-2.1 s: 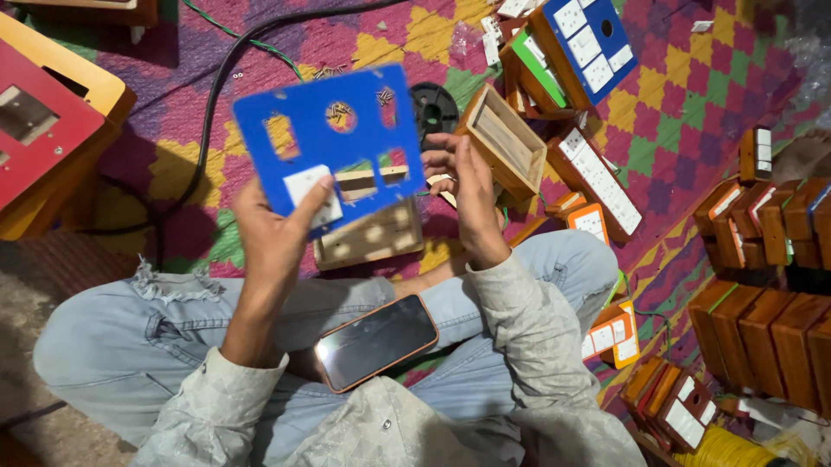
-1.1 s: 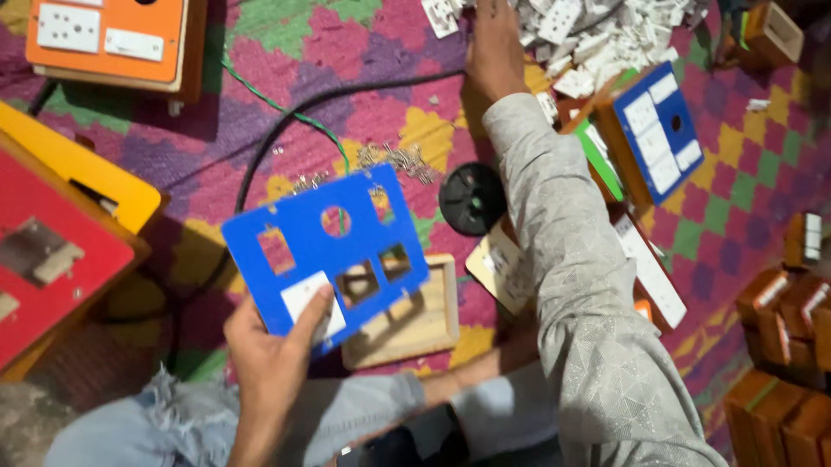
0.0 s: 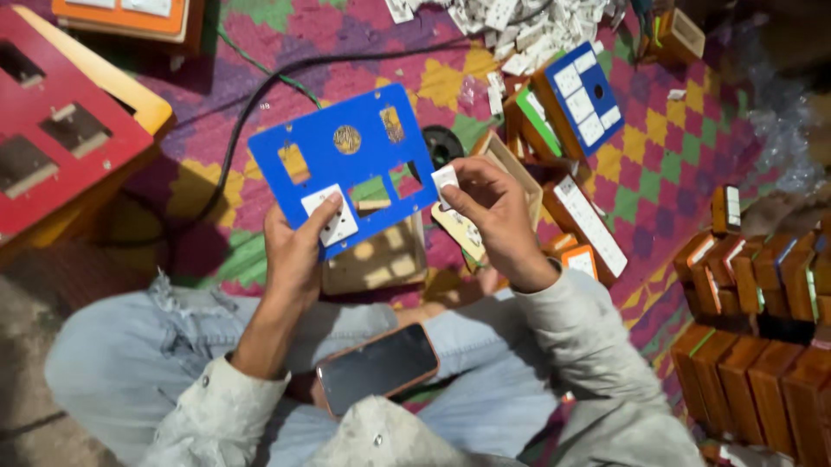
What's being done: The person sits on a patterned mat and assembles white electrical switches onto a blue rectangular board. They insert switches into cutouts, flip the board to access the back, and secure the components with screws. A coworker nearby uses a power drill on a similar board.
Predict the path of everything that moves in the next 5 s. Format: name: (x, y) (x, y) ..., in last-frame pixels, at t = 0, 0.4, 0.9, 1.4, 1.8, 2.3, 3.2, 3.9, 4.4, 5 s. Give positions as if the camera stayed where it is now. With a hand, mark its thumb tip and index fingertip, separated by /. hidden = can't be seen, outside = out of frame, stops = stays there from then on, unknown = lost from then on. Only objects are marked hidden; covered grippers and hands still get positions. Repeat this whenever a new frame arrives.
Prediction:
blue switchboard plate with cutouts: (344, 169) (370, 184) (378, 192) (383, 199) (379, 206) (273, 154) (287, 143) (357, 173) (359, 179) (364, 183)
white rocker switch: (445, 185) (418, 222) (394, 226) (398, 232) (391, 234) (307, 186) (312, 182) (373, 212) (374, 217) (373, 219)
left hand: (336, 198)/(330, 186) (359, 211)/(347, 190) (348, 212)/(354, 204) (344, 215)/(355, 209) (386, 245)/(358, 214) (309, 199)/(254, 177) (314, 197)/(266, 175) (374, 228)/(335, 195) (374, 228)/(343, 202) (373, 232)/(341, 201)
right hand: (446, 191)/(444, 172) (421, 222)/(415, 205) (404, 231)/(404, 215) (404, 230)/(411, 222) (400, 233)/(407, 226) (422, 157)/(423, 154) (409, 107)/(411, 106) (392, 207)/(387, 198) (383, 212)/(388, 203) (381, 216)/(413, 145)

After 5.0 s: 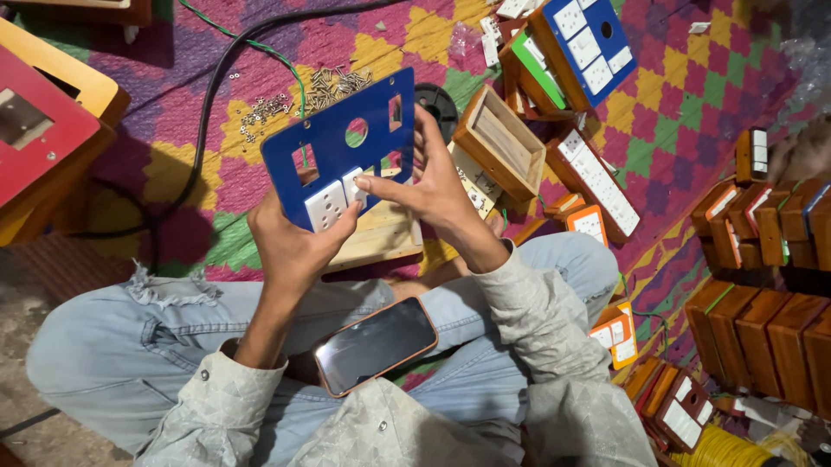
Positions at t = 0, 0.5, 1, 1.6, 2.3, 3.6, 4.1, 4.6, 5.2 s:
blue switchboard plate with cutouts: (343, 150) (337, 148) (360, 135) (384, 176) (152, 117) (183, 97) (207, 97) (294, 125) (358, 163)
white rocker switch: (356, 189) (353, 188) (379, 179) (401, 213) (149, 142) (164, 127) (189, 122) (276, 138) (336, 176)
left hand: (356, 204)/(319, 172) (354, 204)/(312, 169) (387, 230)/(363, 155) (397, 273)/(386, 197) (112, 226)/(140, 131) (99, 195)/(152, 110) (134, 186)/(187, 121) (231, 193)/(277, 144) (291, 218)/(336, 179)
right hand: (363, 186)/(395, 105) (366, 173)/(395, 105) (427, 123)/(419, 116) (427, 147)/(417, 142) (360, 132)/(359, 122) (263, 106)/(269, 117) (269, 100)/(277, 118) (413, 115)/(412, 103) (370, 201)/(371, 186)

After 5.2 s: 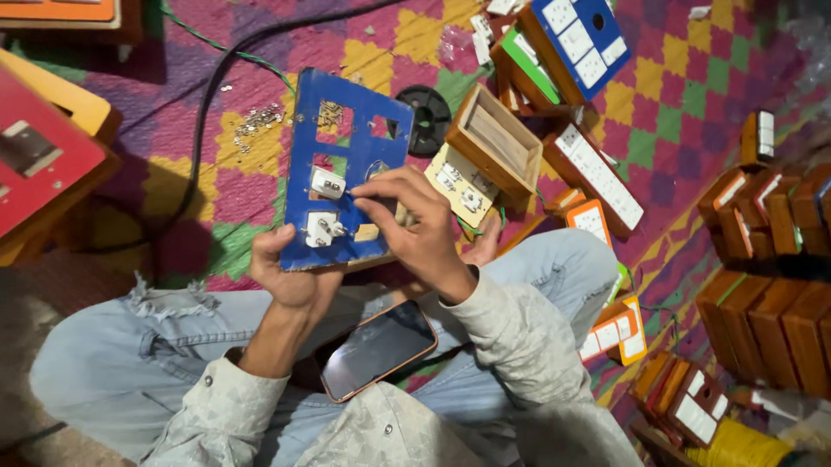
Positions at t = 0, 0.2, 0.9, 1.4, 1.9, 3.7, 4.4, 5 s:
blue switchboard plate with cutouts: (348, 169) (350, 171) (352, 175) (338, 167) (339, 168) (332, 165) (358, 167) (232, 139)
white rocker switch: (327, 183) (331, 188) (334, 192) (315, 184) (316, 185) (318, 181) (375, 197) (269, 162)
left hand: (283, 227)/(327, 186) (288, 234)/(329, 192) (287, 236)/(333, 189) (264, 232)/(317, 181) (264, 233)/(317, 180) (280, 230)/(314, 183) (395, 242)/(370, 181) (314, 198)/(256, 150)
right hand: (360, 207)/(361, 192) (357, 205)/(358, 190) (346, 213)/(373, 194) (347, 232)/(351, 192) (342, 231)/(358, 201) outside (413, 199)/(409, 193) (388, 135)/(387, 128)

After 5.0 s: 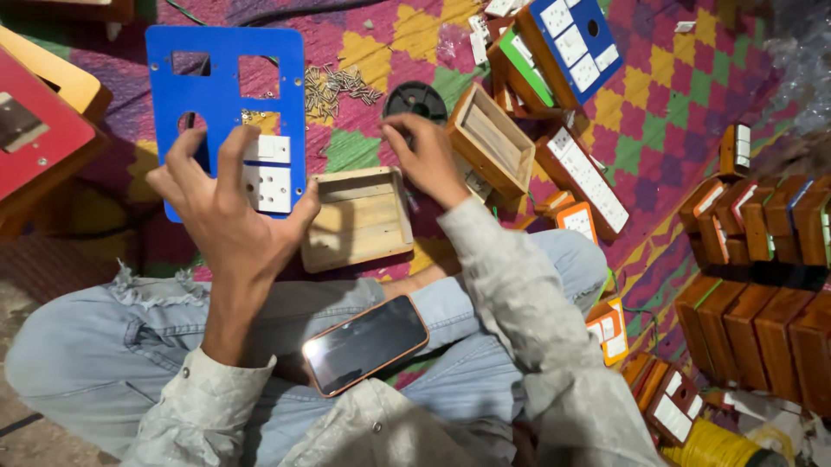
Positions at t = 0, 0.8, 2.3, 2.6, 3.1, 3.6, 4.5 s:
blue switchboard plate with cutouts: (229, 123) (259, 126) (306, 138) (307, 140) (319, 143) (340, 172) (340, 188)
white rocker switch: (266, 149) (290, 152) (335, 173) (337, 177) (345, 170) (371, 182) (383, 195)
left hand: (309, 188)/(253, 136) (331, 190)/(277, 125) (357, 210)/(334, 157) (362, 211)/(338, 160) (374, 223)/(350, 154) (373, 256)/(384, 181) (382, 264)/(393, 193)
right hand: (384, 130)/(383, 123) (341, 109)/(339, 99) (369, 187)/(362, 177) (368, 190)/(366, 182) (377, 166)/(367, 166) (399, 160)/(386, 160) (400, 174)/(388, 171)

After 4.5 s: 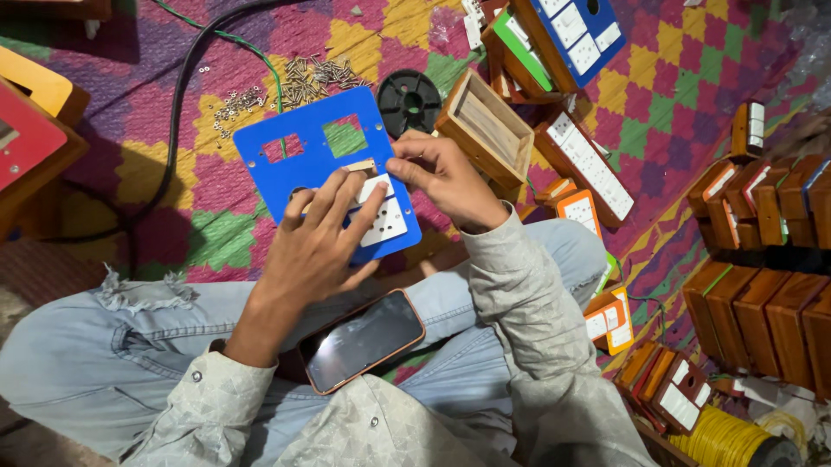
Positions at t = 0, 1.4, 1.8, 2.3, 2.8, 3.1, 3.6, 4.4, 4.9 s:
blue switchboard plate with cutouts: (328, 184) (119, 164) (209, 171) (334, 225) (329, 233) (329, 236) (326, 235) (317, 228) (318, 226)
white rocker switch: (373, 189) (113, 122) (201, 129) (351, 199) (352, 210) (354, 213) (352, 210) (340, 202) (341, 201)
left hand: (375, 260)/(383, 188) (46, 190)/(85, 130) (116, 168)/(171, 132) (275, 172)/(325, 172) (279, 182)/(336, 174) (281, 184)/(335, 177) (275, 182)/(328, 173) (256, 179)/(305, 170) (243, 182)/(296, 168)
right hand: (390, 167)/(377, 165) (234, 131)/(237, 120) (306, 82)/(309, 78) (383, 178)/(377, 162) (373, 195)/(364, 183) (370, 195)/(365, 182) (367, 202)/(370, 188) (375, 220)/(364, 174) (366, 219)/(367, 191)

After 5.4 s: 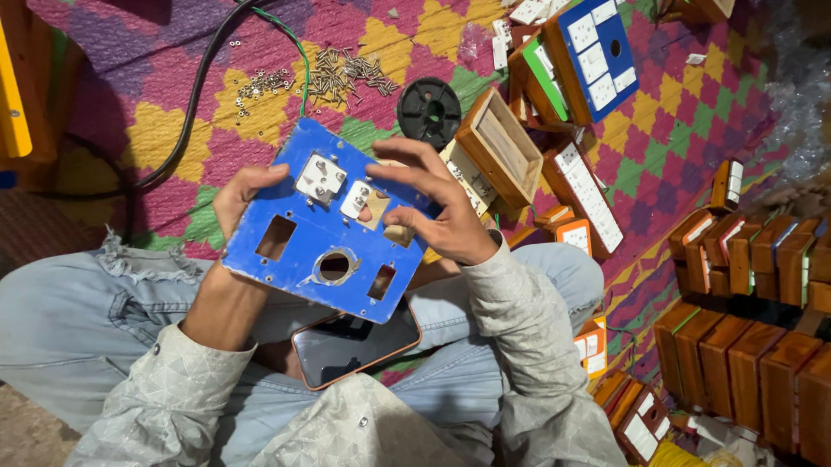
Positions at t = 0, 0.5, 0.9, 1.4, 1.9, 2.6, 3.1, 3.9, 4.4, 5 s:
blue switchboard plate with cutouts: (332, 221) (332, 220) (351, 209) (346, 162) (233, 100) (94, 59) (174, 92) (223, 97) (229, 103) (253, 107)
white rocker switch: (356, 200) (354, 200) (377, 194) (356, 209) (273, 145) (175, 109) (228, 130) (260, 136) (265, 143) (285, 145)
left hand: (259, 164)/(309, 158) (263, 161)/(310, 159) (267, 167)/(315, 154) (313, 185)/(332, 159) (259, 149)/(222, 105) (165, 113)/(78, 88) (216, 134)/(163, 99) (230, 138)/(206, 108) (180, 140)/(191, 105) (177, 148)/(191, 124)
right hand: (387, 222)/(375, 181) (385, 222)/(376, 177) (412, 195)/(414, 182) (396, 218)/(409, 224) (419, 151)/(442, 130) (257, 54)/(258, 37) outside outside outside (423, 3)/outside

